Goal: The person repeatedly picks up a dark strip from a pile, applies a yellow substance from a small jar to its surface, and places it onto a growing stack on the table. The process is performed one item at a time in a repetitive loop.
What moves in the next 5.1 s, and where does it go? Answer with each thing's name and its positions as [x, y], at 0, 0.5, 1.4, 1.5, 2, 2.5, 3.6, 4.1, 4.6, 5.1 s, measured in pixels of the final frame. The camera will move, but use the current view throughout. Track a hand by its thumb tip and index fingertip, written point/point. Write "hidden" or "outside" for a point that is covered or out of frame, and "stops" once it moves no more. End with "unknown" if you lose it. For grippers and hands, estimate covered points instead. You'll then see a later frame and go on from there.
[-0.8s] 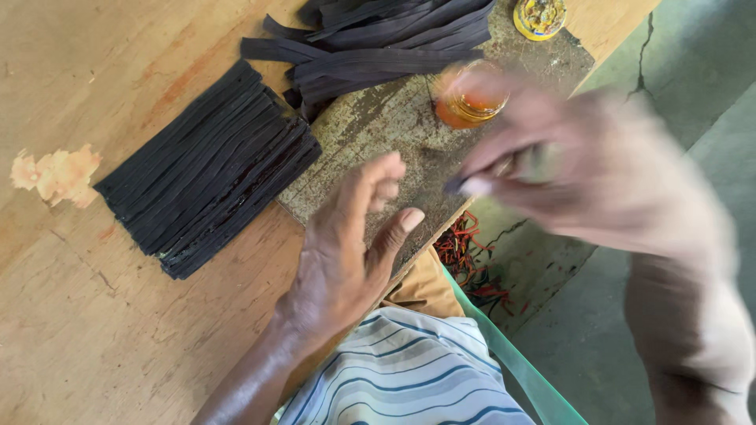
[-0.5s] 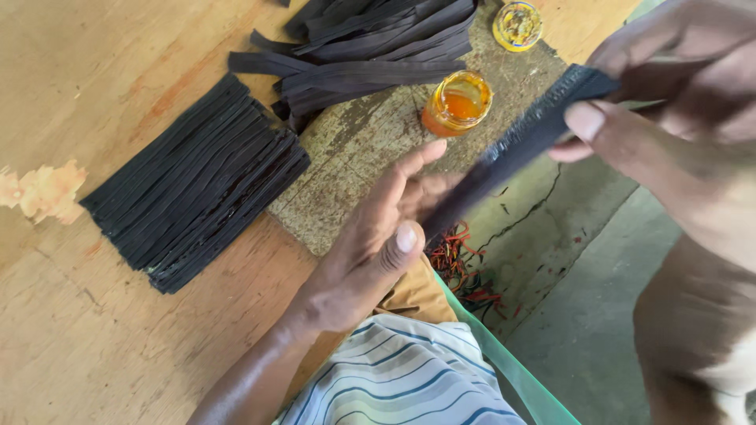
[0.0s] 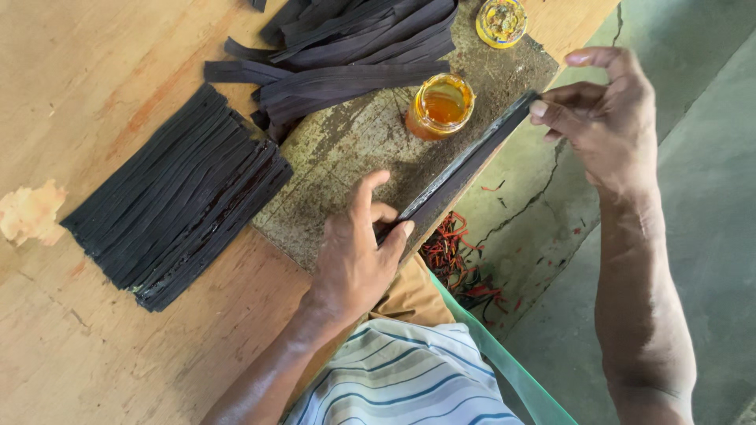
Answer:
left hand: [409, 226]/[385, 171] [409, 231]/[390, 186] [407, 233]/[388, 191] [404, 235]/[384, 193] [402, 238]/[381, 195] [404, 234]/[382, 192] [422, 210]/[386, 151] [426, 213]/[386, 151] [425, 211]/[388, 150] [425, 207]/[390, 148]
right hand: [542, 103]/[577, 59] [532, 110]/[571, 70] [529, 147]/[548, 90] [513, 148]/[556, 87] [472, 172]/[551, 83] [471, 175]/[551, 82] [494, 174]/[486, 106] [477, 149]/[448, 113] [535, 153]/[531, 100] [502, 197]/[535, 102]

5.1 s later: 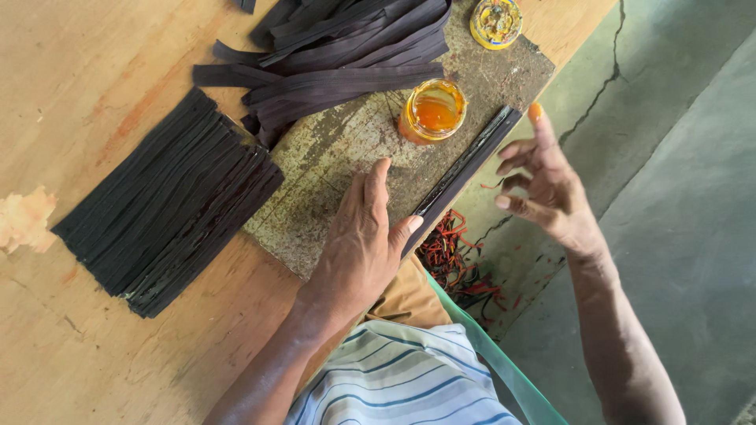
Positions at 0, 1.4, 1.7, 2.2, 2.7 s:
left hand: [420, 217]/[384, 157] [406, 209]/[380, 157] [400, 205]/[379, 156] [384, 194]/[373, 152] [362, 182]/[369, 163]
right hand: [500, 205]/[534, 107] [448, 253]/[464, 183] [445, 251]/[470, 181] [453, 280]/[416, 239] [453, 291]/[416, 252]

